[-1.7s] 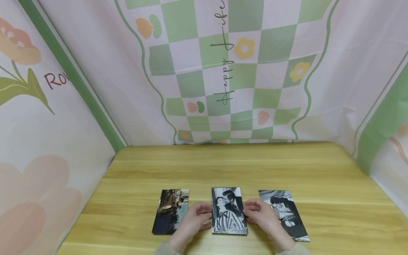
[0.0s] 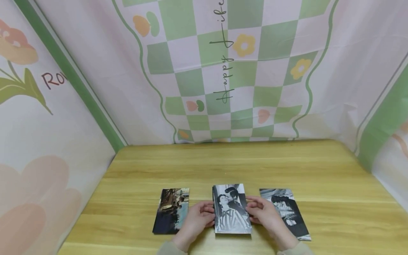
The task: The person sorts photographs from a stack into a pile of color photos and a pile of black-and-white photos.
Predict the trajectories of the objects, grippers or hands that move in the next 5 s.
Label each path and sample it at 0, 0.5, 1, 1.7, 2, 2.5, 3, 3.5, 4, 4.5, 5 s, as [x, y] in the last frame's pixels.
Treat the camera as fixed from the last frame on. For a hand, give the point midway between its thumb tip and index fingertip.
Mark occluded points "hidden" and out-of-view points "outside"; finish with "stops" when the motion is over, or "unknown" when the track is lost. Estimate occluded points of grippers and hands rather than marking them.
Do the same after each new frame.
black-and-white photo of a kissing couple: [231, 208] [238, 209] [253, 210] [276, 210] [282, 211] stops
left hand: [223, 210] [230, 210] [245, 211] [268, 210] [274, 211] [275, 211] [275, 213] [275, 214] [275, 215] [275, 213] [268, 215]
right hand: [254, 203] [261, 204] [274, 204] [299, 206] [303, 208] [308, 207] [306, 207] [306, 207] [306, 207] [304, 206] [290, 205]

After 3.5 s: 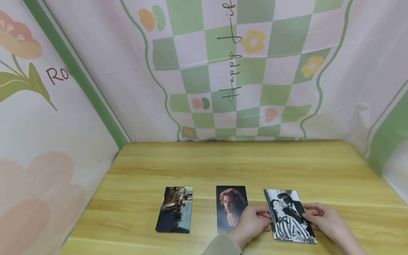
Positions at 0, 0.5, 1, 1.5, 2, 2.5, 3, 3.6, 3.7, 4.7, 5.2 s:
left hand: [280, 216] [280, 217] [280, 215] [273, 217] [262, 214] [244, 209] [227, 205] [221, 205] [221, 205] [223, 205] [225, 205]
right hand: [312, 210] [313, 211] [310, 209] [296, 208] [286, 209] [276, 210] [265, 211] [258, 212] [258, 212] [254, 210] [254, 211]

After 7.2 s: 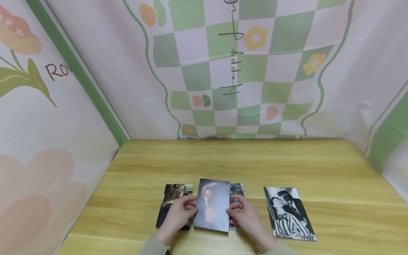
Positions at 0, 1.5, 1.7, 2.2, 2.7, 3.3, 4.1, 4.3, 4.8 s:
color portrait photo of a red-haired woman: [213, 204] [182, 202] [182, 201] [179, 203] [177, 203] [175, 204] stops
left hand: [207, 204] [175, 203] [175, 203] [173, 204] [172, 203] [170, 205] [169, 205] [170, 204] [170, 201]
right hand: [237, 205] [204, 200] [203, 201] [201, 201] [199, 201] stops

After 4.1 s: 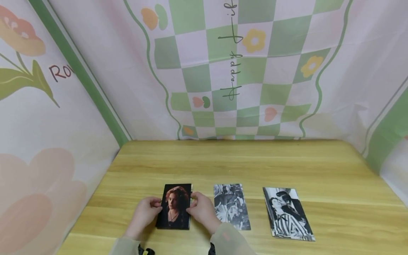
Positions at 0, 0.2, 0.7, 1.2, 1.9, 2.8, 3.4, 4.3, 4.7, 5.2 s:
left hand: [169, 205] [170, 204] [170, 201] [177, 201] [198, 198] [218, 202] [222, 207] stops
right hand: [197, 203] [197, 203] [198, 203] [203, 202] [223, 197] [247, 196] [256, 199] [253, 200] stops

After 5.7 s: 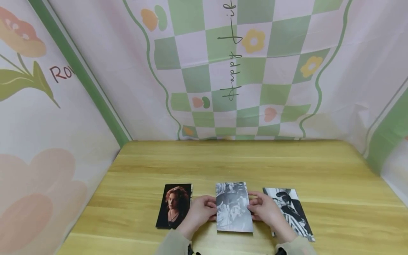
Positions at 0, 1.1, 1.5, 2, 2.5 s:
black-and-white photo of a busy group scene: [233, 207] [266, 208] [279, 211] [284, 212] [287, 213]
left hand: [227, 205] [258, 208] [270, 210] [275, 210] [278, 212]
right hand: [257, 200] [291, 201] [304, 205] [309, 206] [310, 207]

